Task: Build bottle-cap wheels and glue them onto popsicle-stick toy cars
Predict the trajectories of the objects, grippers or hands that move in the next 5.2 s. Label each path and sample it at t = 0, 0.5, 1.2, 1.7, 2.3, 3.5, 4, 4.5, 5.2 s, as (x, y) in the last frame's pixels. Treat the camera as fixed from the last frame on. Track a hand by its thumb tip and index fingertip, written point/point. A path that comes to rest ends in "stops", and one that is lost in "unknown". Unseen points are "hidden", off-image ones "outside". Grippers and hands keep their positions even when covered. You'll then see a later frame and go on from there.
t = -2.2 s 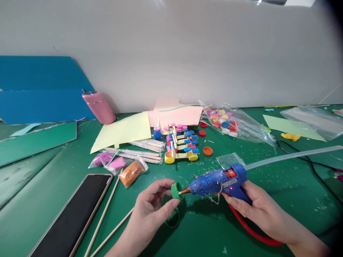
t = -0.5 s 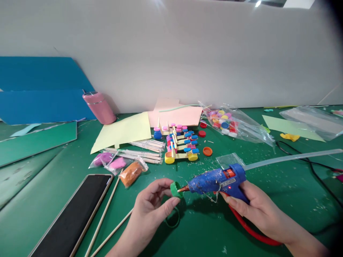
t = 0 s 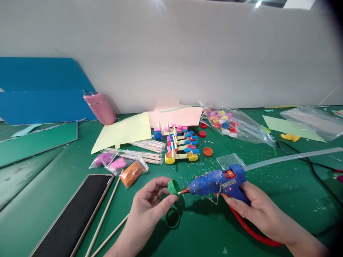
blue hot glue gun: (221, 183) (219, 179) (240, 162) (245, 165) stops
green bottle cap: (174, 188) (169, 184) (164, 182) (166, 181) (164, 181) (182, 198) (183, 198) (180, 194) (181, 195)
green bottle cap: (172, 218) (172, 218) (172, 218) (172, 218) (179, 208) (188, 200) (189, 199) (187, 195) (187, 195)
left hand: (177, 194)/(171, 183) (172, 191)/(167, 180) (166, 187)/(162, 178) (168, 188)/(164, 179) (166, 188)/(162, 178) (182, 207)/(183, 194) (182, 206)/(184, 194) (181, 201)/(180, 189) (181, 205)/(180, 188)
right hand: (229, 199)/(220, 191) (227, 192)/(221, 188) (250, 171)/(249, 168) (251, 170)/(253, 164) (176, 221)/(175, 199) (185, 212)/(183, 189) (187, 209)/(184, 188) (187, 212)/(184, 181) (191, 208)/(185, 185)

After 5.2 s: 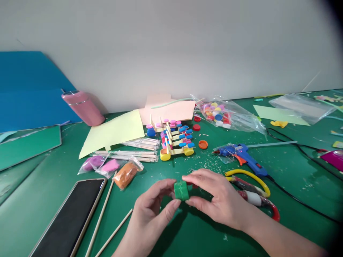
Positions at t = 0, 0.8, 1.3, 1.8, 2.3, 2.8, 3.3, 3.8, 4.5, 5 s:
green bottle cap: (184, 190) (186, 190) (187, 190) (184, 195) (183, 197) (182, 194) (186, 193) (187, 192) (186, 192) (183, 192)
left hand: (179, 201)/(177, 184) (176, 203)/(177, 185) (178, 208)/(176, 181) (176, 195)/(178, 187) (176, 196)/(178, 191) (175, 196)/(175, 186) (175, 206)/(176, 191) (176, 205)/(180, 191) (175, 206)/(180, 194) (177, 200)/(175, 183)
right hand: (190, 202)/(182, 180) (192, 200)/(181, 180) (191, 203)/(182, 179) (192, 203)/(180, 185) (192, 202)/(179, 188) (191, 202)/(179, 181) stops

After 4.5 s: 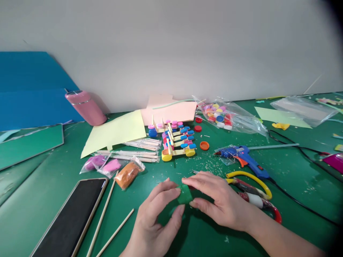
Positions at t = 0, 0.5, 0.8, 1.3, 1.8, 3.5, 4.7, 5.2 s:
green bottle cap: (181, 195) (179, 192) (180, 193) (180, 193) (180, 193) (178, 196) (163, 179) (164, 179)
green bottle cap: (188, 193) (186, 192) (187, 193) (187, 193) (187, 193) (185, 196) (167, 183) (168, 182)
left hand: (177, 207)/(182, 195) (179, 201)/(177, 184) (179, 203)/(179, 185) (179, 203)/(178, 185) (179, 203)/(179, 187) (179, 200)/(180, 194) (164, 184)/(162, 173) (165, 184)/(162, 174)
right hand: (193, 205)/(181, 182) (192, 203)/(181, 183) (192, 205)/(181, 183) (192, 204)/(181, 183) (192, 203)/(181, 183) (178, 212)/(177, 185) (186, 123)/(185, 119) unknown

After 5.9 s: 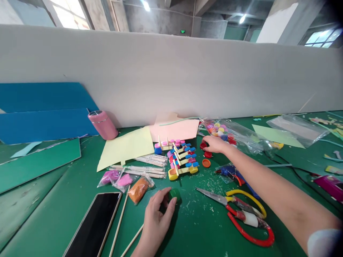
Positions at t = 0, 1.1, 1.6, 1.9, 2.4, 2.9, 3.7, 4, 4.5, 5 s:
green bottle cap: (173, 195) (173, 195) (174, 195) (174, 196) hidden hidden hidden (162, 209) stops
green bottle cap: (177, 198) (177, 199) (177, 199) (178, 199) hidden hidden hidden (162, 214) stops
green bottle cap: hidden hidden hidden (212, 150) (208, 146) (206, 160) (200, 204) (189, 217) hidden hidden
green bottle cap: hidden hidden hidden hidden hidden hidden (206, 214) (196, 230) hidden hidden
orange bottle cap: (206, 163) (206, 163) (206, 163) (206, 163) (206, 163) (206, 163) (206, 163) (206, 163) (206, 162) (205, 148)
red bottle cap: (207, 154) (207, 154) (207, 154) (207, 154) (207, 154) (207, 154) (207, 154) (207, 154) (209, 151) (211, 147)
left hand: (175, 199)/(173, 191) (175, 199)/(173, 191) (175, 200)/(173, 191) (176, 200)/(173, 191) (181, 202)/(183, 191) (191, 192)/(194, 182) (174, 202)/(180, 195) (169, 201)/(170, 197) (205, 235)/(201, 210) (202, 231)/(199, 208)
right hand: (202, 146)/(200, 142) (187, 137)/(186, 136) (182, 142)/(182, 140) (193, 139)/(192, 138) (208, 147)/(206, 143) unknown

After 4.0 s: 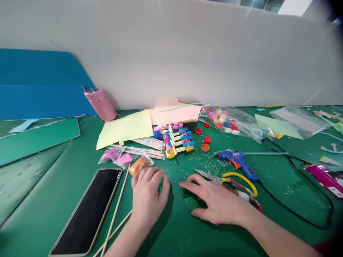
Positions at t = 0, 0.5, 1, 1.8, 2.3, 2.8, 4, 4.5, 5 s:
blue hot glue gun: (237, 158) (237, 158) (237, 158) (236, 156) (238, 150) stops
green bottle cap: (160, 185) (162, 185) (162, 185) hidden hidden (172, 180) (161, 188) (160, 188) (158, 187)
green bottle cap: (160, 189) (162, 188) (162, 188) hidden hidden (172, 183) (161, 193) (160, 192) (158, 191)
green bottle cap: (185, 191) hidden hidden hidden (184, 188) (184, 188) (204, 179) (201, 179) (195, 193)
green bottle cap: (191, 203) hidden hidden hidden (189, 198) stops
orange bottle cap: (205, 148) (205, 147) (205, 133) stops
red bottle cap: (207, 140) (209, 136) (212, 132) stops
left hand: (167, 178)/(169, 174) (199, 207)/(197, 187) (197, 204)/(195, 185) (195, 199)/(193, 186) (179, 190)/(187, 178) (168, 182)/(176, 177) (169, 184)/(173, 178) (178, 191)/(186, 186) (197, 200)/(191, 187)
right hand: (197, 214)/(181, 187) (205, 150)/(202, 144) (213, 134)/(211, 130) (243, 163)/(243, 162) (242, 157)/(245, 152) (239, 209)/(231, 185) (203, 184)/(203, 175) (200, 185)/(195, 173) (199, 200)/(192, 177)

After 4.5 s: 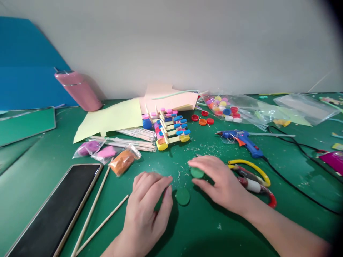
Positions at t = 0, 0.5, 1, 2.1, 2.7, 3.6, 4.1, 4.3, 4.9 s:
green bottle cap: (197, 172) (187, 191) (191, 191) hidden hidden hidden hidden hidden hidden
green bottle cap: (183, 196) (180, 195) (184, 189) (178, 196) (177, 192) (181, 192) stops
red and yellow handled scissors: (247, 180) (247, 180) (247, 180) (237, 177) (236, 168) (223, 165) (233, 168) (235, 167) (238, 171)
left hand: (167, 189)/(176, 182) (191, 199)/(182, 183) (186, 195)/(182, 179) (174, 198)/(178, 181) (176, 194)/(176, 178) (196, 146)/(194, 164) (198, 149)/(194, 168) (192, 149)/(193, 163) (189, 146)/(189, 158)
right hand: (196, 181)/(189, 165) (193, 199)/(183, 169) (191, 200)/(185, 169) (250, 186)/(240, 171) (235, 182)/(239, 159) (224, 176)/(227, 154) (235, 177)/(235, 157) (239, 174)/(240, 157) (240, 180)/(242, 159)

